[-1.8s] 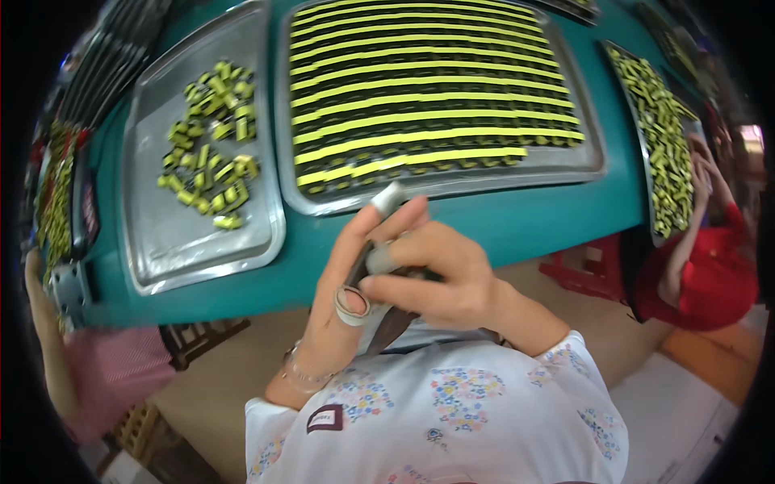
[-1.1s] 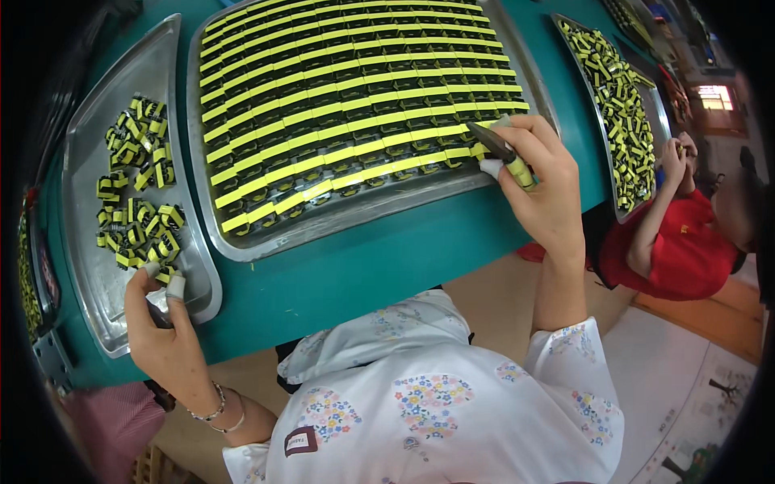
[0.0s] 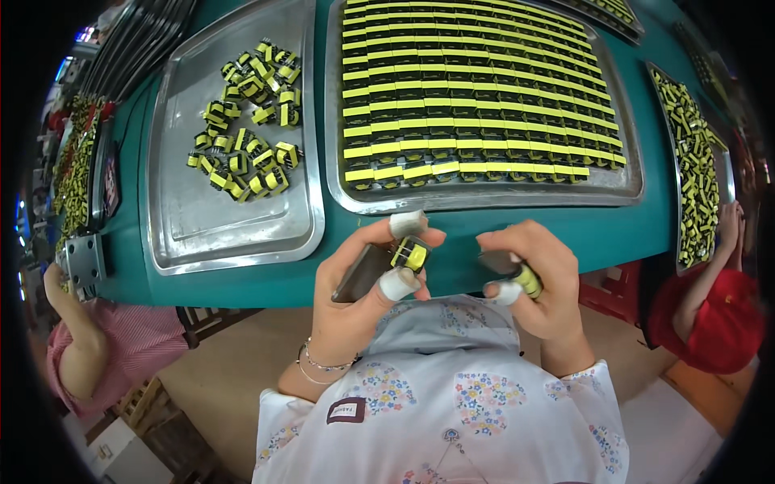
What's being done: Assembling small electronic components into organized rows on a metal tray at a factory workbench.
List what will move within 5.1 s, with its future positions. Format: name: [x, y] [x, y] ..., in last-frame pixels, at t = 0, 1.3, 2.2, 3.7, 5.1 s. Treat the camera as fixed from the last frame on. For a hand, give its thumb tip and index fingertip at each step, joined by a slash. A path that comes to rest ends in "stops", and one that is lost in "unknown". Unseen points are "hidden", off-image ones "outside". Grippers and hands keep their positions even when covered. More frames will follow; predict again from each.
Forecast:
pliers with yellow-taped handles: [513, 269] [482, 291] [471, 270] [483, 258] [382, 272]
dark flat metal plate: [361, 273] [375, 302] [365, 293] [378, 286] [342, 236]
small yellow and black transformer: [409, 254] [428, 295] [416, 268] [443, 280] hidden
left hand: [414, 277]/[409, 218] [428, 310]/[424, 261] [429, 290]/[397, 251] [404, 271]/[404, 224] [341, 252]/[349, 173]
right hand: [483, 292]/[487, 243] [499, 289]/[480, 270] [478, 283]/[471, 254] [454, 291]/[433, 255] [391, 291]/[393, 270]

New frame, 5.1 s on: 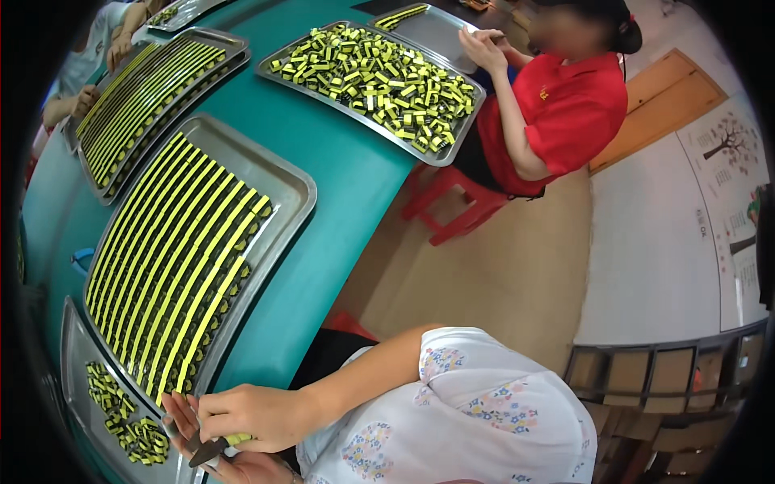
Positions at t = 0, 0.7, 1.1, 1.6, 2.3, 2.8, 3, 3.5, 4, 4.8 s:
pliers with yellow-taped handles: [220, 445] [208, 437] [245, 415] [233, 419] [247, 420] [280, 447] [280, 456] [283, 212] [268, 234] [249, 391]
dark flat metal plate: [194, 443] [203, 457] [201, 455] [193, 467] [210, 453] [228, 429] [229, 433] [176, 464] [176, 464] [187, 476]
small yellow and black transformer: hidden hidden [230, 434] [220, 439] [228, 422] [234, 408] [234, 415] [259, 228] [252, 248] [249, 248]
small yellow and black transformer: hidden hidden hidden hidden hidden hidden hidden hidden [162, 444] [183, 447]
left hand: [198, 452]/[167, 410] [185, 477]/[161, 417] outside/[165, 403] outside/[157, 402] [205, 463]/[179, 397] [202, 440]/[209, 376] [206, 440]/[217, 382] [170, 454]/[148, 437] [175, 459]/[150, 439] [183, 466]/[170, 428]
right hand: [242, 446]/[218, 442] [232, 444]/[210, 436] [247, 426]/[214, 426] [245, 428]/[210, 435] [255, 430]/[221, 433] [269, 432]/[241, 441] [271, 439]/[241, 447] [294, 223]/[259, 213] [288, 234]/[252, 225] [256, 412]/[229, 392]

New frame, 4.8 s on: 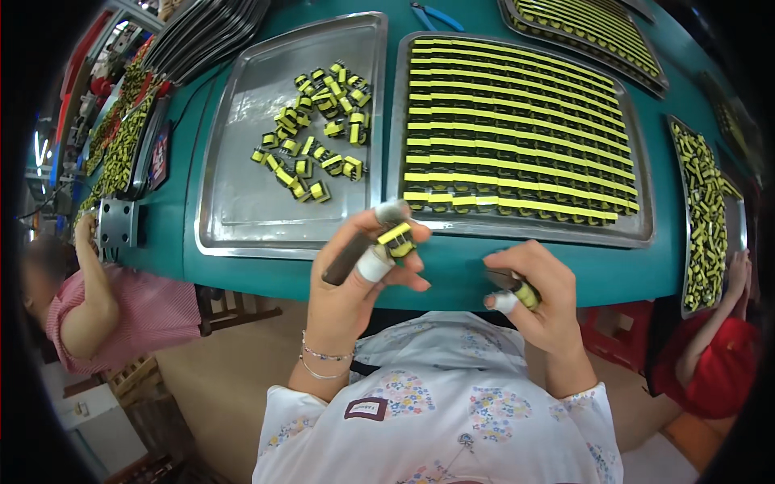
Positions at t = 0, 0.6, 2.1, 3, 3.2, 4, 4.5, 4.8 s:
pliers with yellow-taped handles: [513, 284] [487, 278] [485, 282] [478, 283] [494, 271] [498, 264] [490, 284] [473, 302]
dark flat metal plate: [346, 258] [395, 276] [394, 290] [397, 298] [393, 289] [396, 289] [410, 270] [419, 280]
small yellow and black transformer: [396, 240] [451, 269] [446, 270] [446, 280] [444, 273] [480, 277] [446, 273] [442, 284]
left hand: [381, 255]/[394, 209] [437, 275]/[445, 243] [444, 287]/[421, 247] [447, 294]/[425, 257] [444, 290]/[422, 252] [420, 265]/[427, 230] [325, 275]/[412, 184] [344, 296]/[415, 184]
right hand: [488, 299]/[494, 263] [506, 286]/[491, 260] [491, 296]/[488, 271] [486, 294]/[486, 273] [481, 286]/[488, 266] [463, 291]/[453, 258] [456, 295]/[447, 260] [460, 300]/[443, 267]

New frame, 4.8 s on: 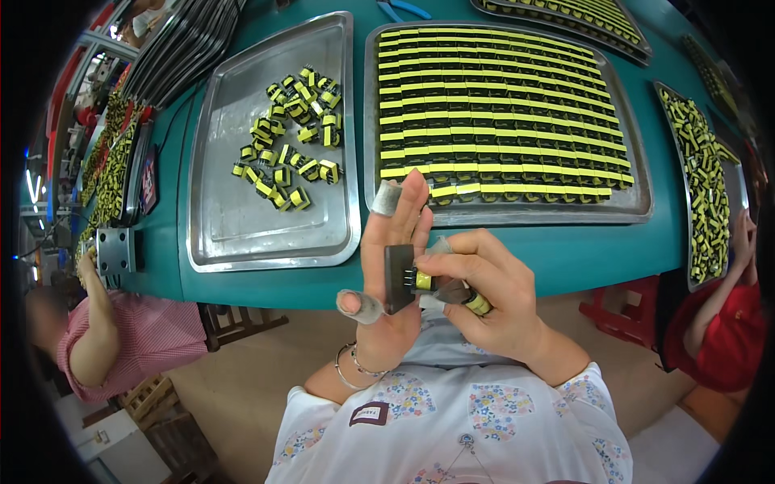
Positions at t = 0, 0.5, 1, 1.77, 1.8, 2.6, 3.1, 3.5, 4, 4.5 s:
pliers with yellow-taped handles: [463, 294] [469, 291] [455, 341] [626, 198] [626, 197] [389, 411] [623, 373] [574, 272] [553, 246] [508, 316]
dark flat metal plate: [398, 277] [410, 276] [439, 274] [384, 287] [384, 286] [398, 295] [387, 320] [389, 302] [391, 289] [391, 281]
small yellow and black transformer: [419, 280] [426, 282] [521, 241] [614, 195] [613, 194] [619, 196] stops
left hand: [321, 300]/[389, 179] [387, 308]/[411, 184] [425, 274]/[457, 223] [410, 273]/[431, 254] [412, 273]/[431, 254] [438, 284]/[446, 257] [430, 311]/[442, 290] [437, 313]/[485, 308] [553, 368]/[612, 278] [415, 294]/[416, 276]
right hand: [451, 293]/[427, 261] [451, 300]/[434, 269] [450, 316]/[442, 307] [628, 211]/[629, 186] [627, 211]/[628, 186] outside/[411, 474] [541, 480]/[557, 428] [539, 356]/[563, 309] [530, 289]/[538, 266] [495, 351]/[493, 330]

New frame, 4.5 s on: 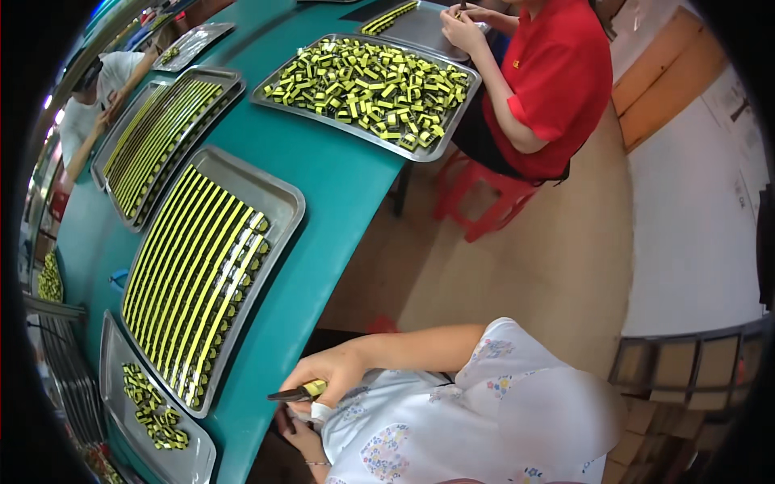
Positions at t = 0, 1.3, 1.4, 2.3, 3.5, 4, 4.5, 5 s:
pliers with yellow-taped handles: [302, 392] hidden hidden [247, 373] [222, 384] [237, 393] [251, 396] [237, 403]
dark flat metal plate: [286, 420] [177, 465] [180, 458] [192, 418] [195, 436] [211, 453] [224, 459] [219, 447]
small yellow and black transformer: hidden hidden hidden [190, 399] [196, 409] [205, 423] [216, 428] [218, 421]
left hand: [307, 412]/[297, 400] [181, 461]/[157, 448] [183, 456]/[160, 442] [196, 406]/[179, 383] [189, 420]/[190, 394] [209, 429]/[194, 413] [228, 431]/[204, 425] [231, 422]/[203, 421]
right hand: [315, 421]/[311, 406] [336, 315]/[332, 304] [342, 318]/[340, 306] [266, 396]/[248, 398] [240, 393]/[215, 382] [256, 396]/[225, 390] [268, 392]/[241, 389] [258, 398]/[241, 388]

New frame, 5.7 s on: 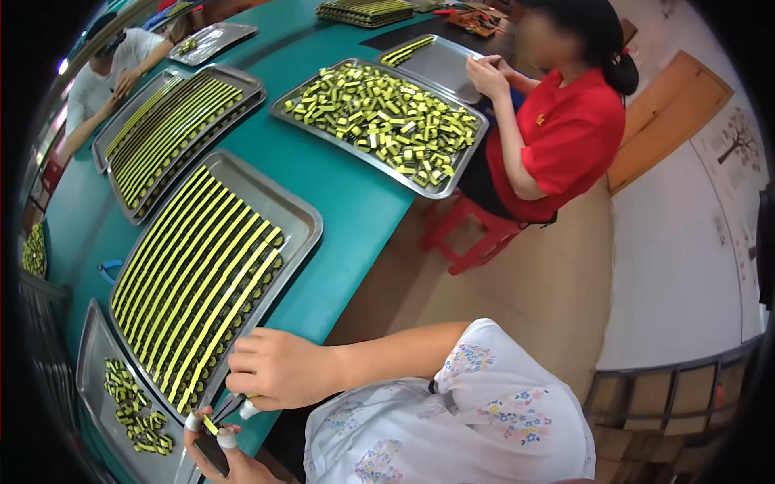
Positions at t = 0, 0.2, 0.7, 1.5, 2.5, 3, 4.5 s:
pliers with yellow-taped handles: [235, 404] [239, 402] [233, 408] [244, 390] [245, 401] [247, 386] [247, 406]
left hand: [215, 428]/[193, 412] [221, 427]/[196, 411] [211, 430]/[190, 417] [212, 427]/[194, 408] [223, 434]/[202, 415] [218, 431]/[201, 413] [229, 437]/[204, 427]

